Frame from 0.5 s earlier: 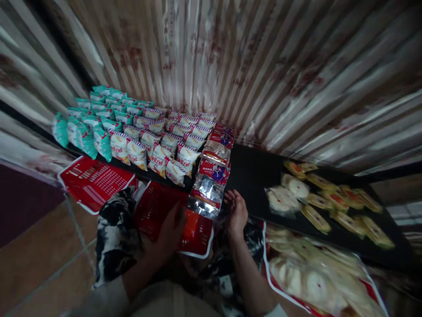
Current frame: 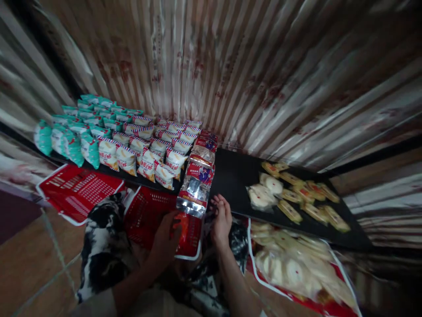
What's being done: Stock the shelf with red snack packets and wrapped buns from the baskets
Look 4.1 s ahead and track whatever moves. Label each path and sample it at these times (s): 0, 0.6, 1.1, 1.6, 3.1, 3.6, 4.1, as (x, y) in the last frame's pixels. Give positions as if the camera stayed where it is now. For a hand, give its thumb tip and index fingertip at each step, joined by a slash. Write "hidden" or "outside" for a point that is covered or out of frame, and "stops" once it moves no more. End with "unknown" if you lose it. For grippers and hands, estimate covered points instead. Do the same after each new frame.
red and silver snack packet: (196, 185) (196, 185) (196, 186) (196, 185) (195, 187) (195, 186) (196, 195)
left hand: (179, 225)/(180, 213) (171, 214)/(175, 206) (175, 214)/(178, 202) (180, 205)/(179, 207) (182, 198)/(175, 204) (179, 202)/(174, 211) (181, 215)/(173, 225)
right hand: (222, 201)/(219, 195) (221, 198)/(219, 190) (209, 181)/(214, 174) (206, 186)/(215, 180) (207, 183)/(210, 188) (210, 187)/(209, 187) (209, 192)/(212, 197)

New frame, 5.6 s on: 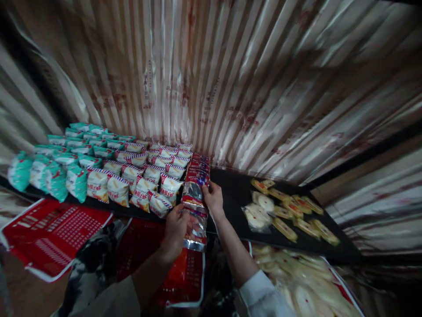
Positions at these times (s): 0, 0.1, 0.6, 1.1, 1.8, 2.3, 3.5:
left hand: (189, 209)/(187, 205) (190, 211)/(189, 206) (193, 217)/(183, 200) (193, 218)/(192, 206) (207, 204)/(201, 189) stops
right hand: (203, 185)/(203, 182) (204, 185)/(205, 182) (191, 179)/(195, 170) (188, 181)/(192, 173) (190, 164)/(193, 159) (188, 167)/(190, 162) (192, 162)/(191, 161)

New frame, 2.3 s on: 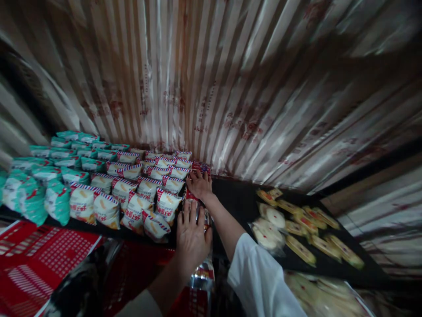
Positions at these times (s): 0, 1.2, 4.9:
left hand: (208, 226)/(203, 208) (207, 227)/(201, 207) (133, 313)/(138, 314)
right hand: (188, 178)/(190, 172) (191, 173)/(191, 171) outside

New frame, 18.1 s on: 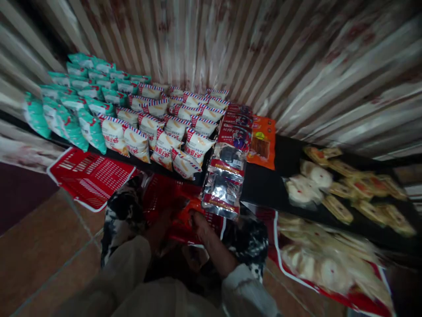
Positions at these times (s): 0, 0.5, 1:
orange snack packet: (185, 220) (192, 231) (243, 275)
right hand: (187, 206)/(185, 206) (208, 228)/(206, 224) (270, 294)/(258, 261)

